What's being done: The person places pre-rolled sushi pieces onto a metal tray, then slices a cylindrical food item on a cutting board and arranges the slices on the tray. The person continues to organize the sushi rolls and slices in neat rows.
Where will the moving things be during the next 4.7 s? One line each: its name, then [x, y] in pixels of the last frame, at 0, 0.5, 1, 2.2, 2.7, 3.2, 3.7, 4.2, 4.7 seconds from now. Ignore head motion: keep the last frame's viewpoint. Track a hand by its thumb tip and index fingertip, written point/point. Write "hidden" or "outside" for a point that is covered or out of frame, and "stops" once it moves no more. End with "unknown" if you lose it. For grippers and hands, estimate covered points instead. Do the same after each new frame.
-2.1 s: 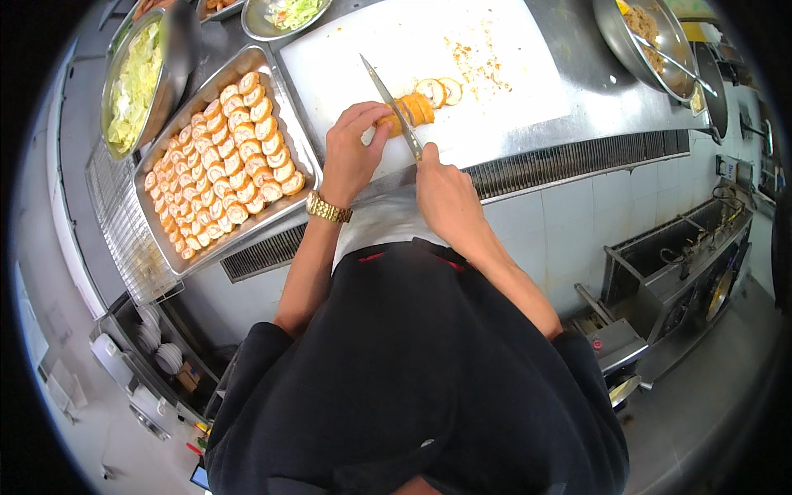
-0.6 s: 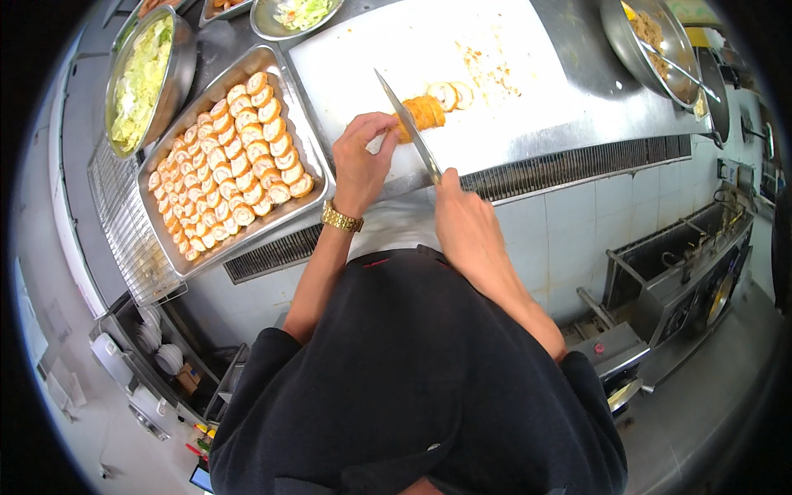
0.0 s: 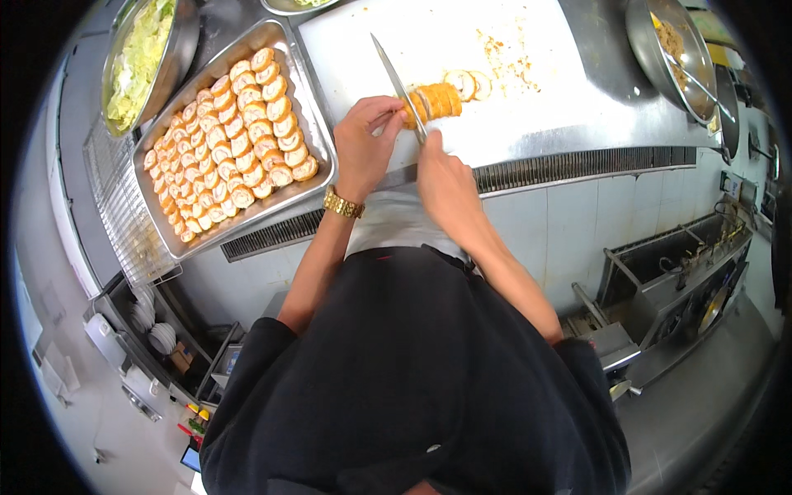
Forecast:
chef's knife with dark handle: [408, 104] [416, 104] [418, 107] [454, 115] [437, 132] [438, 132] [428, 126] [424, 128] [416, 121]
left hand: [404, 115]/[402, 102] [396, 114]/[395, 98] [397, 111]/[395, 102] [402, 118]/[403, 92] [395, 113]/[392, 98] [391, 108]/[386, 103] [387, 108]/[382, 104] stops
right hand: [438, 164]/[441, 156] [443, 160]/[452, 161] [440, 160]/[453, 164] [474, 156]/[482, 158] [456, 164]/[465, 165] [455, 163]/[463, 166] [442, 155]/[453, 159] [441, 159]/[452, 165] [436, 160]/[446, 166]

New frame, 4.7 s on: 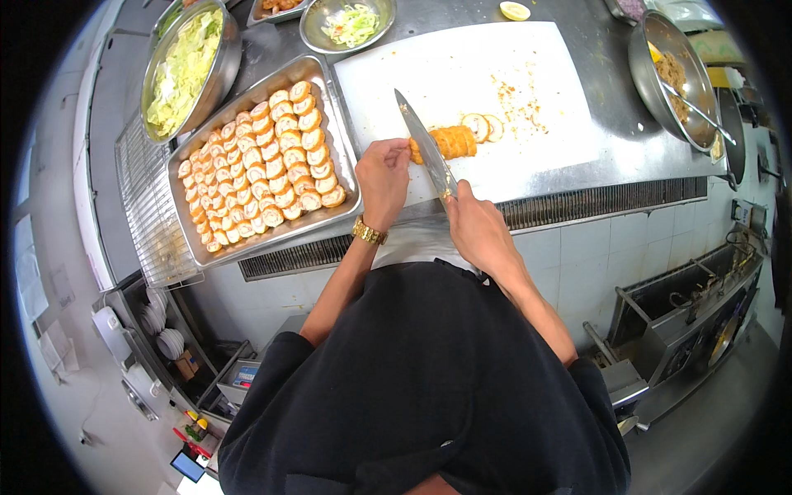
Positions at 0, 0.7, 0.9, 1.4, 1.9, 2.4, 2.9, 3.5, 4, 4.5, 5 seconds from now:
chef's knife with dark handle: [436, 163] [421, 148] [418, 145] [409, 134] [459, 115] [546, 94] stops
small orange end piece of the roll: hidden [413, 149] [411, 149] [410, 147] [415, 144] [416, 57] stops
round spiral roll slice: hidden hidden hidden hidden hidden [422, 137] [404, 129] [318, 123] [321, 87] [326, 81] [331, 81]
left hand: [407, 150]/[404, 143] [407, 150]/[403, 143] [405, 150]/[401, 143] [403, 148]/[400, 142] [415, 159]/[400, 131] [403, 107]/[388, 73] [418, 148]/[400, 107] [330, 138]/[290, 98] [312, 104]/[306, 89] [323, 102]/[312, 80] [319, 99]/[308, 79]
right hand: [452, 200]/[461, 205] [443, 193]/[451, 195] [436, 183]/[445, 186] [432, 186]/[435, 176] [471, 157]/[480, 157] [549, 134]/[562, 127] [437, 128]/[437, 118] [318, 132]/[327, 112] [324, 81]/[327, 74] [336, 84]/[327, 68] [344, 92]/[323, 71]

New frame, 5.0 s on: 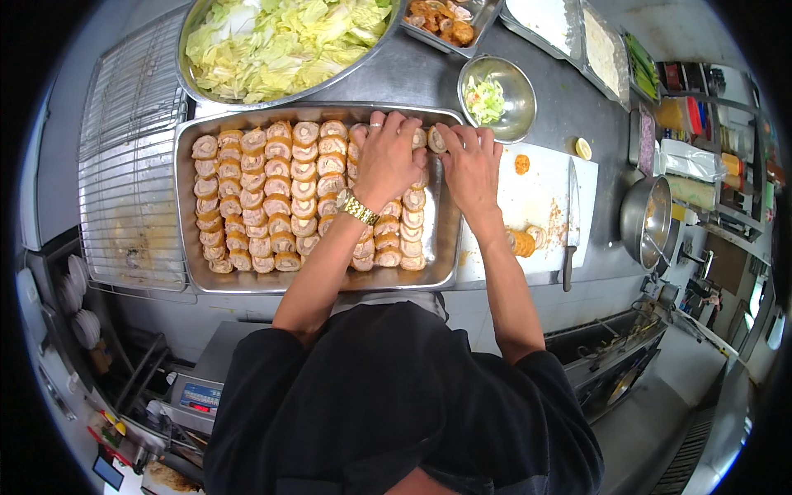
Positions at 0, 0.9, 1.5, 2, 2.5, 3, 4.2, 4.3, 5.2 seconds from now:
round spiral roll slice: hidden [506, 239] [477, 202] [434, 162] [434, 155] stops
round spiral roll slice: hidden hidden hidden [517, 243] [517, 243] [517, 243] [477, 206] [445, 186] [433, 172]
left hand: [420, 150]/[418, 123] [429, 154]/[428, 124] [422, 166]/[415, 122] [421, 173]/[407, 114] [420, 182]/[408, 115] [418, 180]/[414, 121] [401, 148]/[399, 123] [400, 163]/[398, 130] [412, 187]/[419, 141]
right hand: [444, 156]/[440, 127] [505, 244]/[512, 219] [472, 221]/[479, 185] [438, 176]/[433, 146] [436, 173]/[438, 141] [441, 175]/[450, 138] [474, 224]/[482, 194] [447, 202]/[451, 173] [434, 188]/[433, 163]

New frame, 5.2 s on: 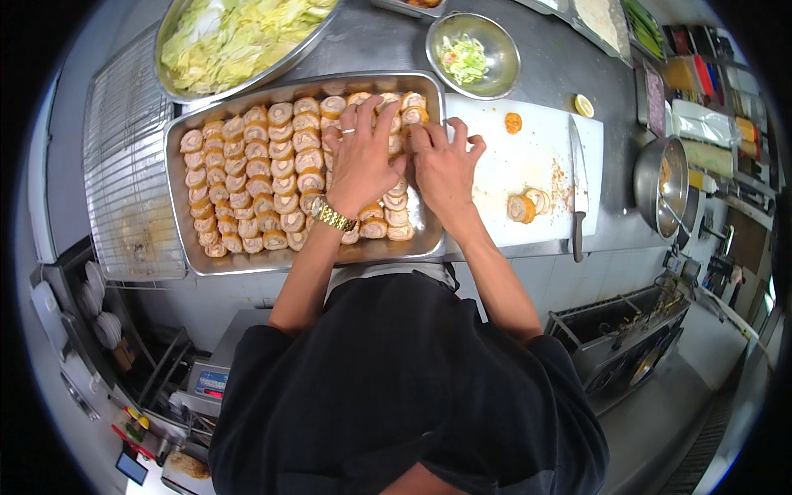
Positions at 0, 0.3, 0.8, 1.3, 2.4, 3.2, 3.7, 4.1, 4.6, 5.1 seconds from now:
round spiral roll slice: [520, 208] [520, 208] [513, 201] [420, 162] [411, 160] stops
round spiral roll slice: hidden hidden hidden [525, 209] [525, 209] [525, 201] [414, 183] [412, 181] stops
left hand: [396, 155]/[396, 107] [409, 159]/[413, 125] [412, 154]/[409, 125] [402, 151]/[407, 115] [392, 175]/[399, 136] [403, 163]/[405, 121] [392, 181]/[392, 126] [394, 190]/[386, 125] [394, 180]/[396, 128] [406, 185]/[400, 126]
right hand: [419, 154]/[415, 129] [462, 190]/[469, 155] [516, 214]/[515, 190] [421, 177]/[423, 149] [416, 173]/[416, 152] [527, 215]/[521, 197] [412, 197]/[414, 168] [414, 193]/[410, 169] [415, 187]/[413, 170] [522, 204]/[527, 182]

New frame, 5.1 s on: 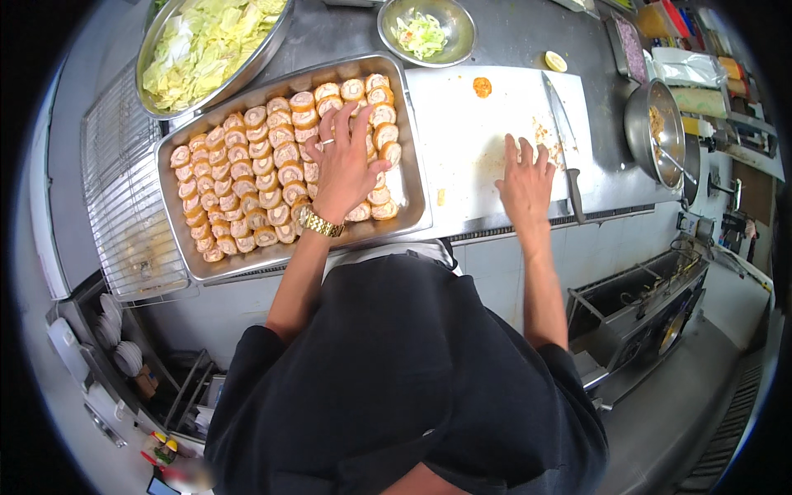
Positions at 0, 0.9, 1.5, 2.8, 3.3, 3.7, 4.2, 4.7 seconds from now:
small orange end piece of the roll: [481, 87] [481, 87] [481, 87] [481, 87] [481, 87] [478, 66] hidden hidden
round spiral roll slice: [514, 161] [393, 174] stops
round spiral roll slice: [528, 162] [528, 162] [526, 160] [400, 193] stops
left hand: [386, 166]/[369, 108] [378, 184]/[360, 124] [388, 187]/[370, 125] [385, 189]/[394, 165] [336, 170]/[332, 150] [275, 198]/[260, 182] [227, 212]/[207, 200] [198, 248]/[196, 248]
right hand: [509, 169]/[510, 145] [394, 193]/[393, 162] [504, 171]/[517, 144] [405, 202]/[407, 186] [470, 115]/[476, 103] [468, 65]/[480, 56] [428, 13]/[437, 3] [478, 164]/[480, 157]

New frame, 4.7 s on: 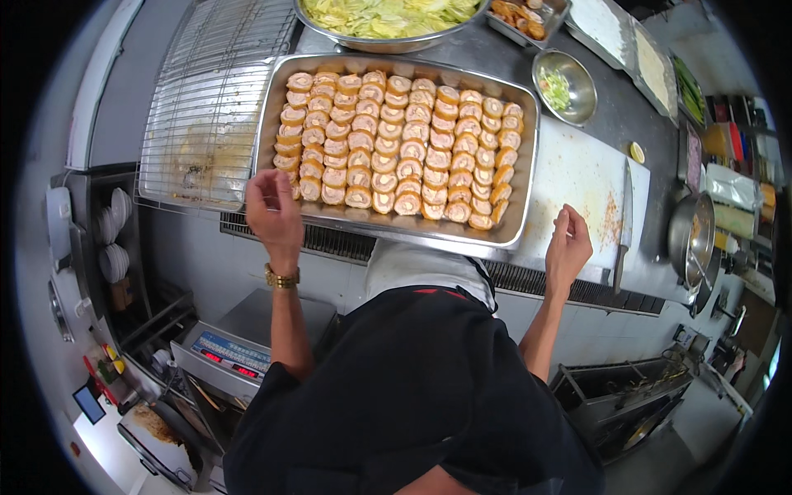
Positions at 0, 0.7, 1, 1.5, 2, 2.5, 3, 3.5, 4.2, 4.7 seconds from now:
chef's knife with dark handle: [625, 225] [625, 225] [625, 225] [625, 225] [624, 228] [623, 211] [615, 178] [594, 158] [606, 173] [584, 221]
left hand: [282, 175]/[278, 174] [449, 301]/[446, 305] [438, 219]/[430, 204] [386, 281]/[384, 277] [435, 294]/[435, 284] [490, 298]/[484, 289] [481, 315]/[474, 308] [481, 349]/[472, 344] [521, 319]/[513, 315] [500, 352]/[496, 351]
right hand: [564, 213]/[564, 208] [499, 315]/[504, 320] [493, 269]/[504, 255] [471, 291]/[472, 286] [606, 269]/[613, 264] [628, 246]/[637, 234] [630, 222]/[635, 208] [621, 204]/[622, 189] [630, 218]/[630, 196] [598, 263]/[599, 242]

